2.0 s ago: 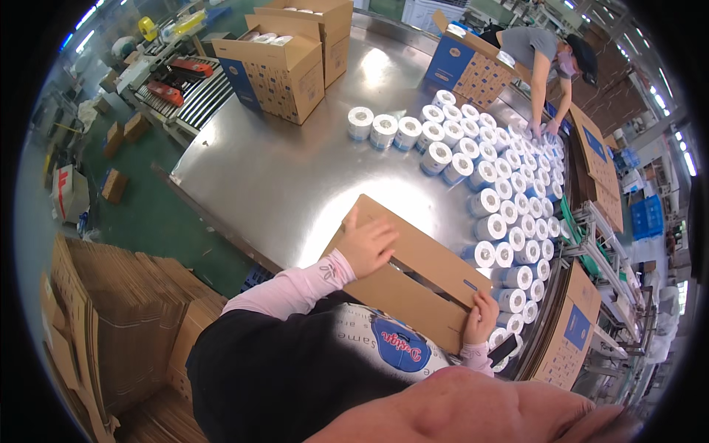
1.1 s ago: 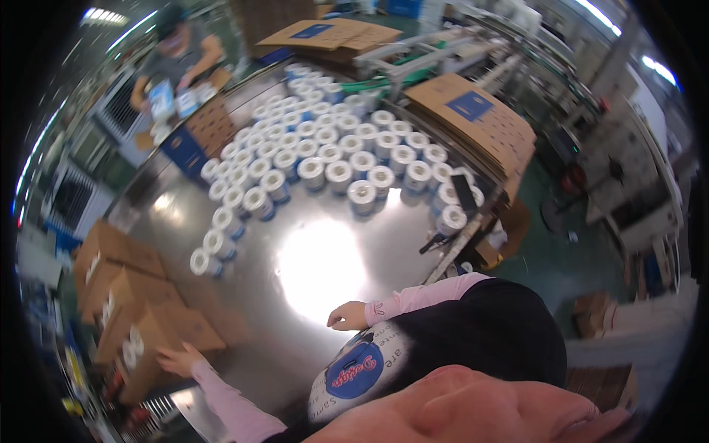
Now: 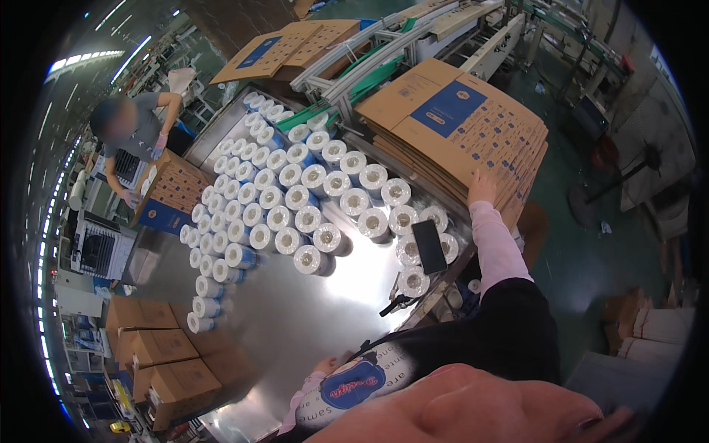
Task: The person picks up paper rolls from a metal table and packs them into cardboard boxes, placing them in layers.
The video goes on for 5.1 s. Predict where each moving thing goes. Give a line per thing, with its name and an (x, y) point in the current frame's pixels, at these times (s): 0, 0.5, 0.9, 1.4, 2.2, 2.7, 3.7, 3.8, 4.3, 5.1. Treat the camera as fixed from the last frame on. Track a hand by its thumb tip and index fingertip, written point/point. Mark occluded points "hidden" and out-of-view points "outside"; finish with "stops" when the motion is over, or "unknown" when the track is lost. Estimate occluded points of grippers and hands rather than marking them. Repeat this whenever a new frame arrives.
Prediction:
brown cardboard box with blue print: (456, 120) (457, 115) (419, 176) (375, 186) (248, 369) (243, 369) (259, 369) (261, 371) (299, 320) (260, 374)
left hand: (342, 365)/(336, 357) (344, 361)/(338, 354) (326, 357)/(321, 348) (310, 369)/(305, 361) (173, 375)/(160, 375) (178, 371)/(182, 380) (225, 369)/(192, 361) (213, 363)/(188, 362) (245, 392)/(250, 383) (206, 389)/(203, 389)
right hand: (475, 184)/(478, 173) (491, 170)/(493, 167) (518, 198)/(520, 189) (375, 196)/(401, 179) (264, 341)/(228, 338) (258, 324)/(262, 321) (255, 315)/(238, 281) (295, 340)/(265, 317) (367, 231)/(363, 227) (307, 291)/(285, 269)

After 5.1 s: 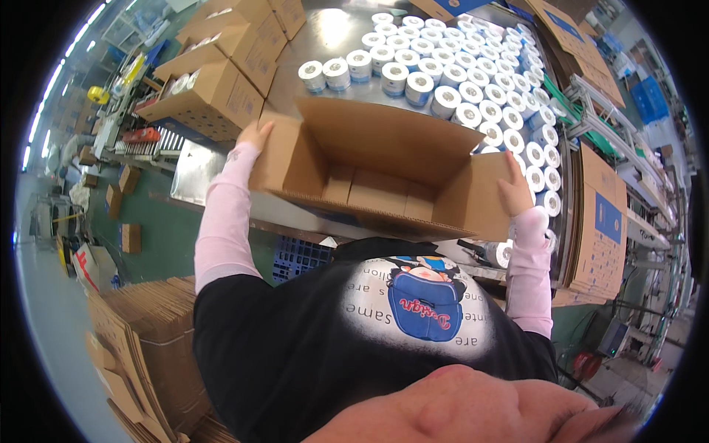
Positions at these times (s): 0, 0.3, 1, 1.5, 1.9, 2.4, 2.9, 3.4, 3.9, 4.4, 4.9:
brown cardboard box with blue print: (382, 172) (399, 187) (409, 205) (425, 200) stops
pair of wrapped paper rolls: hidden hidden (479, 151) (476, 154) (490, 122) (462, 184) (423, 207) (413, 204) stops
pair of wrapped paper rolls: hidden hidden hidden (524, 188) (515, 195) (564, 149) (454, 211) (446, 205) stops
pair of wrapped paper rolls: hidden hidden hidden hidden hidden (493, 150) (493, 150) (493, 150) (473, 151) (434, 96) (345, 194)
pair of wrapped paper rolls: hidden hidden hidden hidden hidden hidden (534, 214) (534, 214) (526, 192) (558, 163) (381, 199)
left hand: (272, 122)/(261, 118) (317, 166)/(318, 160) (343, 153)/(332, 146) (460, 175)/(464, 165) (464, 113)/(458, 116) (433, 176)/(431, 170) (421, 223)/(424, 213) (467, 160)/(473, 155) (476, 159)/(474, 152) (423, 95)/(429, 91) (347, 204)/(353, 197)
right hand: (502, 179)/(507, 149) (477, 199)/(481, 191) (451, 176)/(455, 162) (509, 177)/(514, 163) (497, 197)/(497, 176) (581, 163)/(572, 147) (456, 223)/(451, 211) (522, 214)/(523, 203) (516, 192)/(527, 183) (560, 166)/(555, 160) (383, 209)/(377, 199)

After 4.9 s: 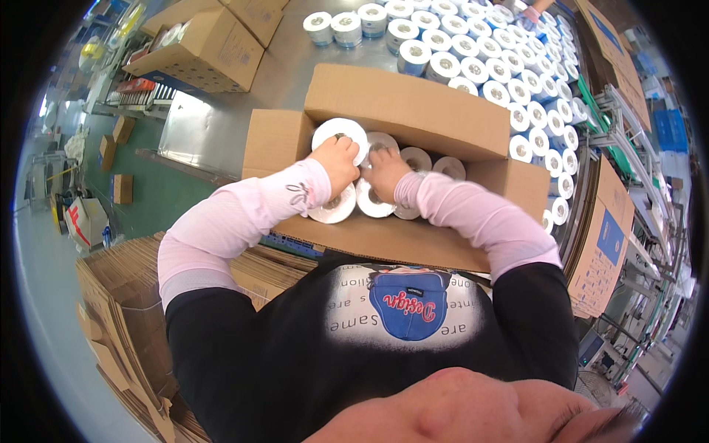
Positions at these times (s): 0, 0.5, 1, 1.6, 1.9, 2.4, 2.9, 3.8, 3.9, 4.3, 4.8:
pair of wrapped paper rolls: (336, 169) (366, 169) (366, 169) (366, 169) (366, 169) hidden hidden hidden hidden hidden hidden
pair of wrapped paper rolls: hidden (467, 77) (451, 77) (425, 92) (432, 56) (330, 163) (340, 159) stops
pair of wrapped paper rolls: hidden hidden (522, 150) (551, 147) (572, 145) (371, 171) stops
pair of wrapped paper rolls: hidden hidden hidden hidden hidden (479, 80) (476, 81) (483, 83) (484, 102) (423, 174) (423, 164)
pair of wrapped paper rolls: hidden hidden hidden hidden hidden hidden (521, 112) (561, 134) (567, 134) (467, 182) (472, 177)
left hand: (338, 181)/(345, 173) (398, 103)/(404, 99) (456, 102)/(454, 84) (430, 99)/(423, 85) (403, 52)/(412, 45) (332, 176)/(344, 165) (479, 96)/(476, 80) (474, 92)/(488, 82) (475, 115)/(490, 100) (405, 197)/(417, 187) (505, 130)/(518, 126)
right hand: (378, 186)/(373, 174) (474, 163)/(480, 134) (519, 154)/(525, 141) (484, 187)/(491, 185) (557, 144)/(547, 135) (377, 195)/(365, 173) (502, 125)/(506, 108) (552, 148)/(546, 142) (564, 146)/(555, 137) (461, 196)/(454, 188) (452, 180)/(447, 174)

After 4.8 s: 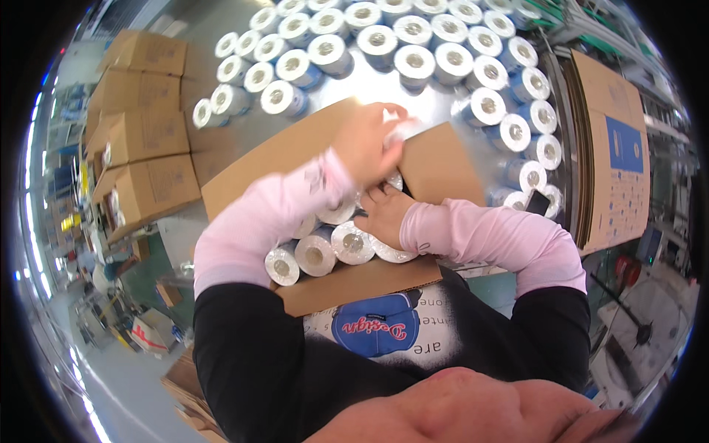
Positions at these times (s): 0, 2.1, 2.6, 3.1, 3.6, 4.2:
pair of wrapped paper rolls: (389, 216) (377, 202) stops
pair of wrapped paper rolls: hidden (225, 149) (258, 268) (248, 270) stops
pair of wrapped paper rolls: hidden (510, 80) (298, 256) (307, 260) (297, 249) hidden
left hand: (396, 141)/(411, 123) (232, 148)/(221, 120) (271, 276)/(272, 261) (236, 199)/(226, 176) (260, 189)/(260, 178) (417, 95)/(404, 73)
right hand: (374, 224)/(369, 218) (518, 76)/(514, 57) (269, 247)/(265, 242) (309, 265)/(296, 251) (300, 269)/(286, 262) (427, 183)/(432, 164)

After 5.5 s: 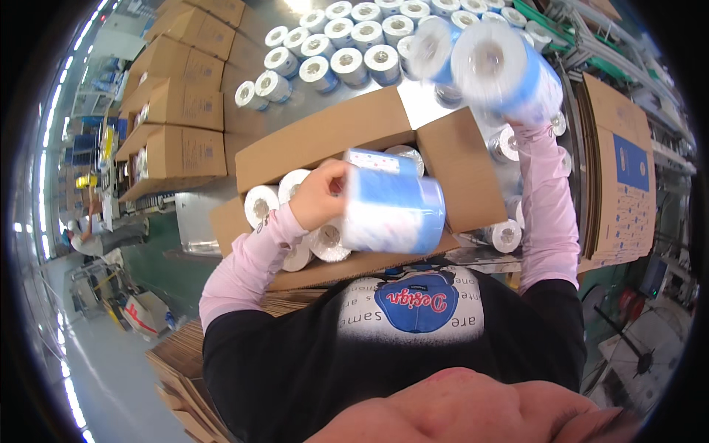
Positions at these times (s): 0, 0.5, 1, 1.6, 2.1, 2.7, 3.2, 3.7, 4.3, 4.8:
brown cardboard box with blue print: (349, 194) (349, 194) (349, 194) (335, 203) (347, 193) (345, 208) (209, 210) (169, 210) stops
brown cardboard box with blue print: (620, 172) (620, 172) (620, 172) (620, 172) (620, 172) (620, 172) (620, 172) (620, 172) (635, 188) (630, 181)
pair of wrapped paper rolls: (390, 202) (358, 221) (364, 214) (364, 214) (364, 214) hidden hidden hidden hidden hidden
pair of wrapped paper rolls: (487, 66) (420, 214) (421, 224) (416, 215) hidden hidden hidden hidden hidden hidden
left hand: (359, 202)/(368, 178) (352, 242)/(372, 221) (257, 197)/(234, 171) (228, 216)/(222, 211) (322, 246)/(303, 209) (321, 195)/(314, 175) (259, 217)/(243, 198) (263, 218)/(254, 207) (361, 239)/(355, 234) (389, 232)/(384, 222)
right hand: (483, 102)/(478, 77) (432, 225)/(420, 215) (427, 239)/(413, 223) (442, 189)/(441, 159) (391, 138)/(402, 138) (453, 196)/(451, 174) (253, 212)/(256, 193) (341, 240)/(340, 234) (574, 218)/(589, 213) (595, 230)/(603, 223)

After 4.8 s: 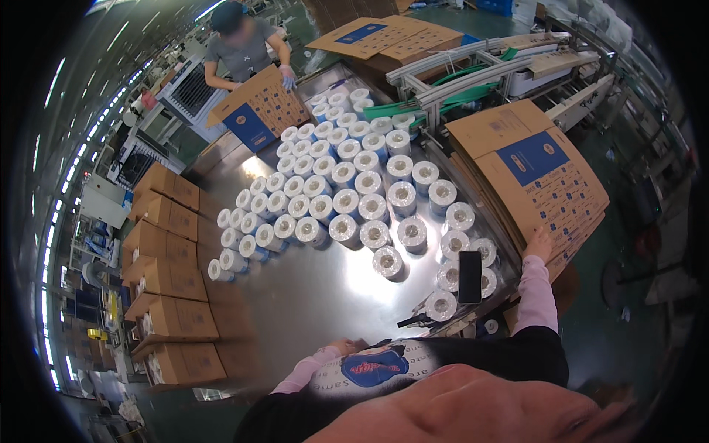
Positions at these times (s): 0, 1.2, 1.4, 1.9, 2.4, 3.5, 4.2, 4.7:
brown cardboard box with blue print: (532, 172) (319, 293) (277, 330) (230, 358) (217, 357) (223, 365) (252, 351) (202, 392)
left hand: (357, 349)/(352, 343) (308, 347)/(307, 342) (289, 337)/(286, 330) (176, 316)/(180, 312) (177, 329)/(178, 327) (235, 345)/(226, 332) (271, 368)/(279, 361) (262, 370)/(271, 352)
right hand: (537, 238)/(541, 225) (468, 275)/(465, 248) (414, 344)/(417, 319) (258, 289)/(235, 277) (253, 307)/(227, 298) (239, 270)/(232, 255) (427, 223)/(421, 224) (294, 268)/(296, 243)

